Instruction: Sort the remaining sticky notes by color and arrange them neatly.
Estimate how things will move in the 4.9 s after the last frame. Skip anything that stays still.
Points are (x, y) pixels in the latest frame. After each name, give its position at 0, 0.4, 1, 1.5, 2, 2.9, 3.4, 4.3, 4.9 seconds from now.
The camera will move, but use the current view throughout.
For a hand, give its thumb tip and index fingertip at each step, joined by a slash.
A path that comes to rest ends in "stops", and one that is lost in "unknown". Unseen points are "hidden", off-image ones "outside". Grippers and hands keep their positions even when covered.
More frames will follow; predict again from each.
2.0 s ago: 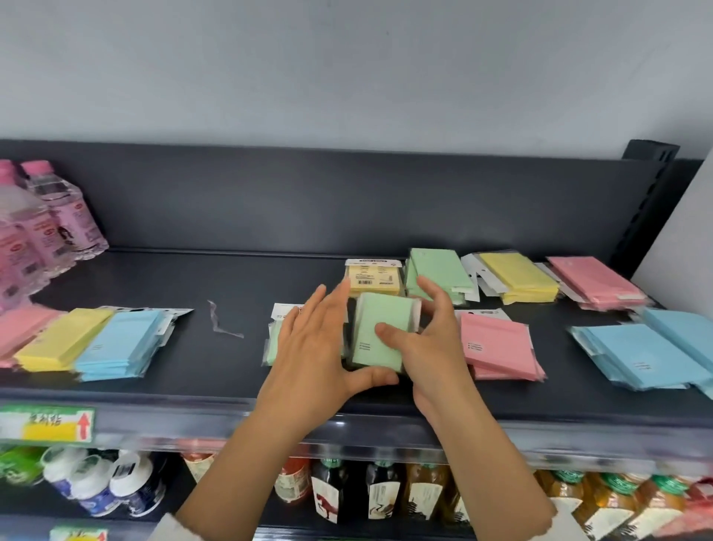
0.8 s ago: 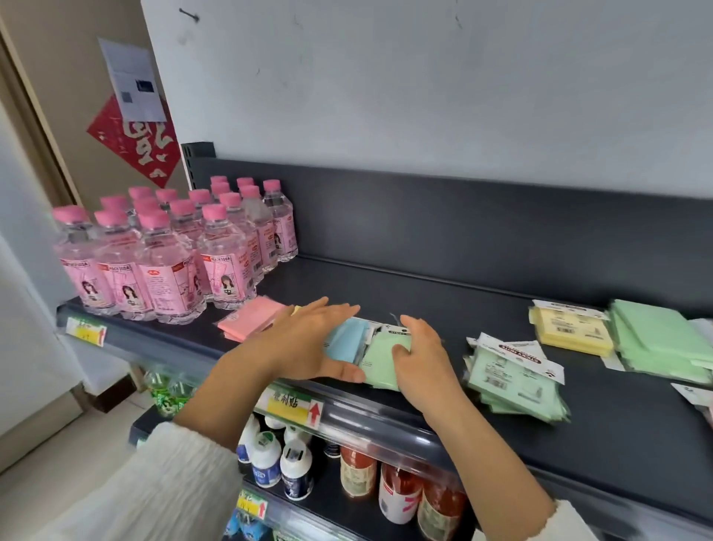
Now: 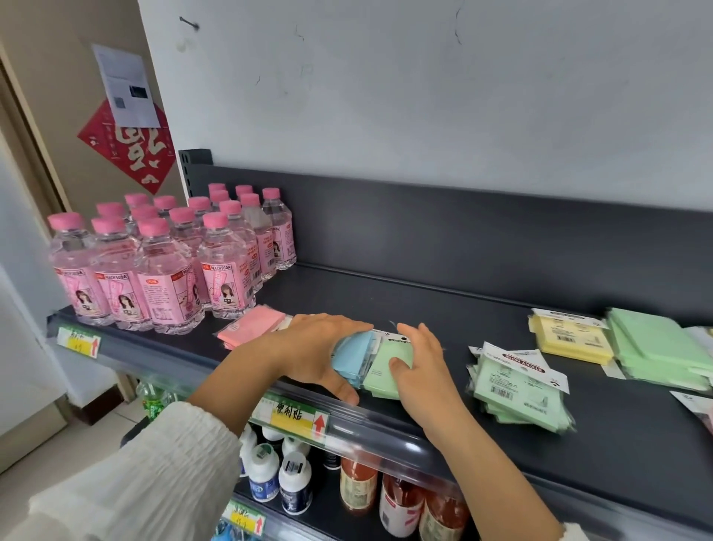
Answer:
narrow green sticky note stack: (389, 367) (391, 365) (376, 370) (376, 370) (376, 370) (391, 369) (406, 377) stops
square green sticky note stack: (520, 392) (520, 392) (520, 392) (520, 392) (520, 392) (520, 392) (520, 392) (611, 416) (651, 368)
left hand: (359, 402)/(375, 322) (301, 331)/(314, 308) (282, 386)/(322, 309) (291, 380)/(315, 329) (286, 375)/(319, 295) (260, 369)/(294, 312) (434, 364)/(445, 303) (616, 433)/(541, 348) (609, 375)/(629, 342)
right hand: (396, 355)/(396, 318) (396, 351)/(396, 320) (353, 399)/(369, 310) (332, 388)/(341, 332) (331, 389)/(342, 312) (375, 398)/(379, 321) (523, 361)/(563, 318) (654, 436)/(658, 381) (640, 388)/(668, 334)

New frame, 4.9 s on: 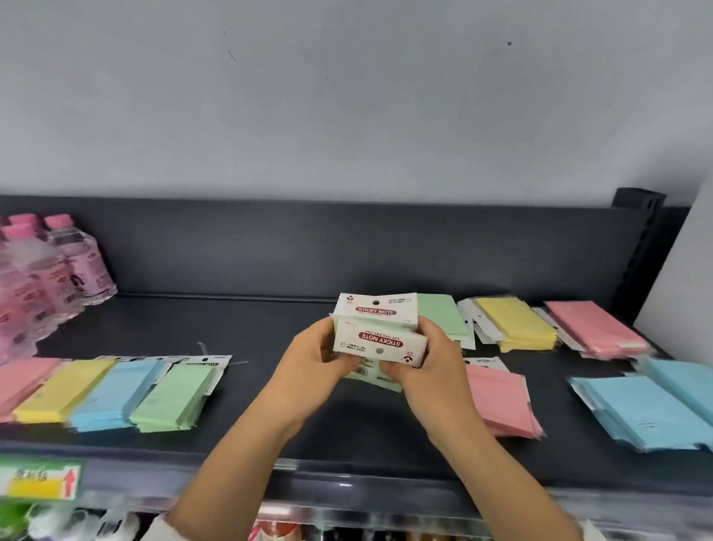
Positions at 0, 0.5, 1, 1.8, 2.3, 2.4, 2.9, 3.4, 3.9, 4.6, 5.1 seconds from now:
square green sticky note stack: (377, 346) (354, 366) (244, 396) (250, 401) (250, 404) (239, 397) (239, 397) (239, 397) (239, 397) (239, 397) (268, 396)
square yellow sticky note stack: (366, 323) (366, 323) (366, 323) (366, 323) (366, 323) (366, 323) (375, 330) (375, 330) (376, 330) (355, 384) (339, 405)
left hand: (355, 358)/(368, 325) (335, 373)/(349, 339) (196, 369)/(206, 382) (236, 436)/(254, 367) (265, 391)/(267, 347) (293, 351)/(293, 324) (372, 323)/(345, 316) (380, 328)/(351, 313) (374, 344)/(352, 301) (332, 367)/(295, 320) (304, 410)/(276, 371)
right hand: (378, 363)/(391, 313) (362, 363)/(370, 325) (274, 380)/(273, 350) (273, 381)/(274, 355) (289, 358)/(303, 320) (328, 322)/(333, 295) (368, 308)/(371, 303) (370, 331)/(371, 320) (374, 326)/(360, 304) (373, 365)/(373, 340) (365, 376)/(359, 352)

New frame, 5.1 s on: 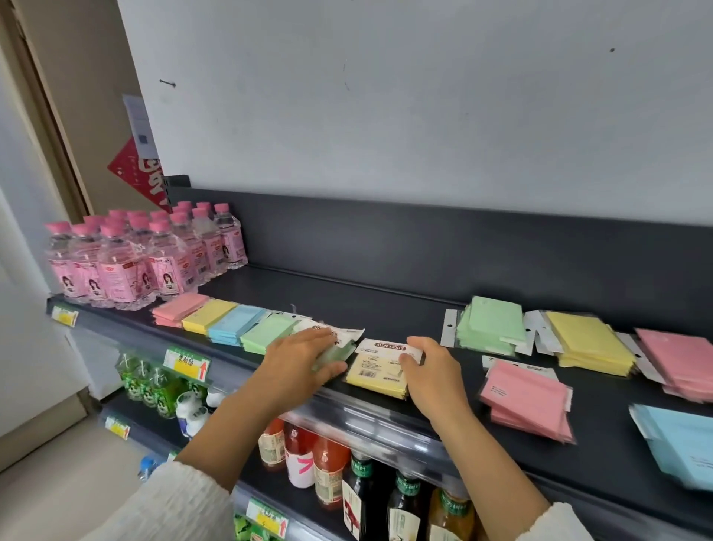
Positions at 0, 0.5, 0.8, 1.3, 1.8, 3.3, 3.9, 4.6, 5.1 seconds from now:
square green sticky note stack: (329, 347) (323, 349) (313, 348) stops
square yellow sticky note stack: (381, 368) (367, 363) (364, 362) (364, 363) (369, 363) (366, 363) (320, 313) (237, 260) (237, 254)
left hand: (352, 361)/(339, 332) (339, 370)/(340, 332) (331, 367)/(335, 346) (328, 368)/(332, 349) (323, 364)/(334, 336) (316, 366)/(334, 331) (298, 320)/(313, 301) (230, 263)/(234, 258) (232, 249)/(242, 252)
right hand: (407, 350)/(408, 332) (403, 351)/(406, 330) (400, 352)/(404, 332) (398, 353)/(401, 334) (401, 352)/(403, 332) (391, 351)/(397, 331) (342, 319)/(356, 289) (247, 270)/(259, 252) (250, 259)/(256, 250)

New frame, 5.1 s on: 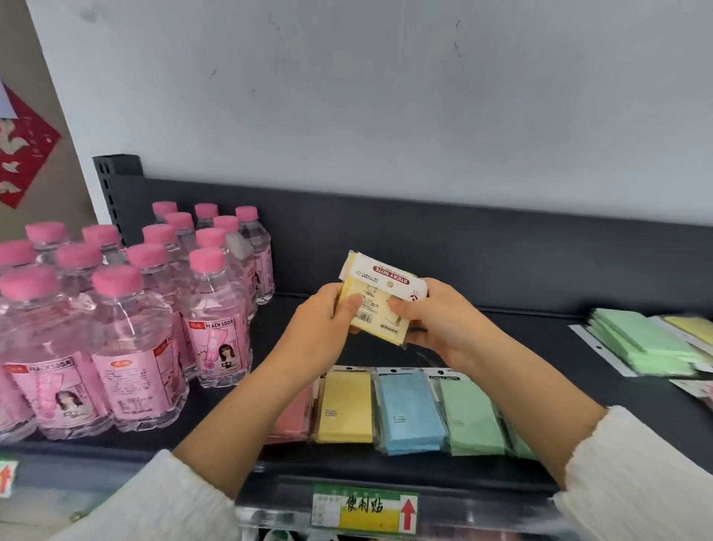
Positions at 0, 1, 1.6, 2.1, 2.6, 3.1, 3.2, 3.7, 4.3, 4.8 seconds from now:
square yellow sticky note stack: (379, 299) (636, 378) (641, 431) (622, 434) stops
square pink sticky note stack: outside outside outside outside outside outside outside outside outside (665, 420)
left hand: (358, 291)/(364, 292) (618, 444)/(588, 368) (676, 479)/(627, 403) outside/(686, 380) outside outside outside outside outside outside/(637, 389)
right hand: (385, 303)/(387, 288) (649, 380)/(632, 369) (643, 411)/(636, 375) (704, 409)/(696, 379) outside outside outside outside outside outside/(693, 385)

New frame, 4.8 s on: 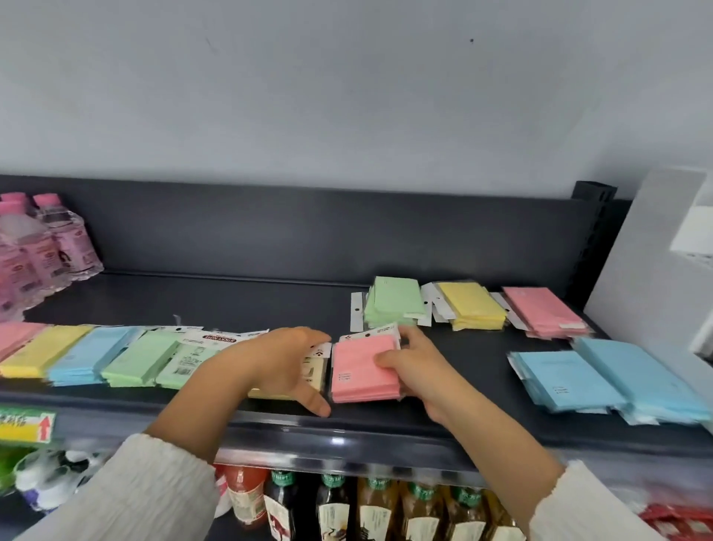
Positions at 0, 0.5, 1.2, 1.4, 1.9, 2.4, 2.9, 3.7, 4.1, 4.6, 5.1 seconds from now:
square pink sticky note stack: (365, 366) (365, 371) (348, 368) stops
square blue sticky note stack: (566, 380) (566, 380) (563, 381) (560, 383) (563, 368) (515, 356) (496, 358) (469, 372) (444, 369) (459, 375) (473, 376)
large blue sticky note stack: (641, 379) (641, 379) (641, 379) (641, 379) (641, 379) (641, 379) (641, 379) (641, 379) (641, 379) (641, 379) (603, 373)
left hand: (330, 417)/(332, 338) (363, 405)/(367, 319) (563, 373)/(514, 339) (564, 381)/(523, 334) (555, 383)/(552, 307) (500, 370)/(506, 301) (492, 363)/(449, 290) (435, 337)/(423, 333) (420, 345)/(408, 326) (430, 344)/(433, 324) (588, 360)/(572, 334)
right hand: (376, 359)/(380, 334) (393, 350)/(404, 320) (583, 376)/(572, 339) (578, 375)/(564, 340) (565, 385)/(583, 310) (511, 366)/(521, 305) (494, 370)/(504, 323) (474, 363)/(480, 321) (452, 363)/(455, 334) (465, 352)/(468, 322) (616, 358)/(627, 344)

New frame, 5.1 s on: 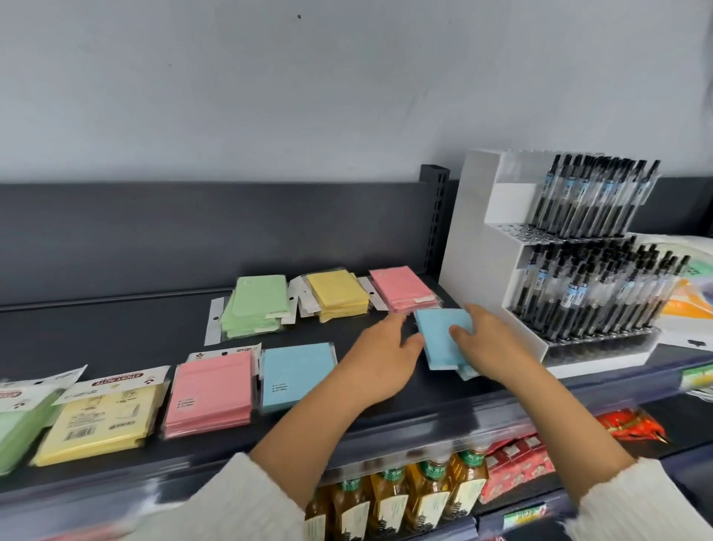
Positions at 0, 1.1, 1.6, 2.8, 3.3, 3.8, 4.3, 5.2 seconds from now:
large blue sticky note stack: (448, 338) (417, 310) (400, 322) (381, 350) (382, 353) (379, 356) (377, 358) (371, 358)
left hand: (424, 332)/(415, 309) (405, 339)/(392, 279) (385, 349)/(376, 291) (343, 413)/(319, 346) (346, 403)/(328, 339) (345, 404)/(325, 349) (346, 402)/(322, 322) (340, 403)/(317, 341)
right hand: (453, 323)/(463, 308) (430, 309)/(431, 282) (409, 344)/(412, 295) (381, 344)/(385, 318) (380, 345)/(386, 319) (385, 343)/(375, 317) (382, 341)/(375, 315) (381, 343)/(372, 321)

